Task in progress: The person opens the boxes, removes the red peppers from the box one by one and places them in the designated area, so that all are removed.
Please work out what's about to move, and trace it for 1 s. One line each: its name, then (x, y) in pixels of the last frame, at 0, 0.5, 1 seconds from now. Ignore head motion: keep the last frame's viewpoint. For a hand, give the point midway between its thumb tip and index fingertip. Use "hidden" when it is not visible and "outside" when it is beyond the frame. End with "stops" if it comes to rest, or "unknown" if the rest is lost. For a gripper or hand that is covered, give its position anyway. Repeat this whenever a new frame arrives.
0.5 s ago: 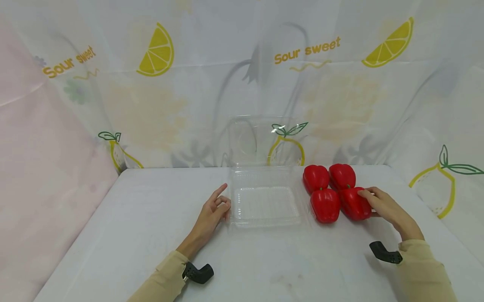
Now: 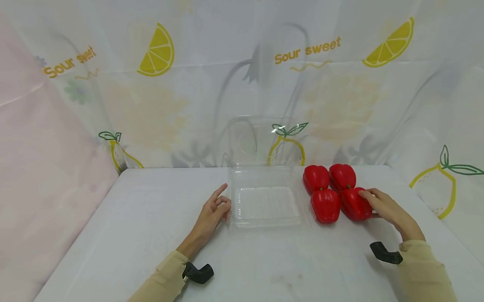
right hand: (359, 194) (361, 192) (371, 183)

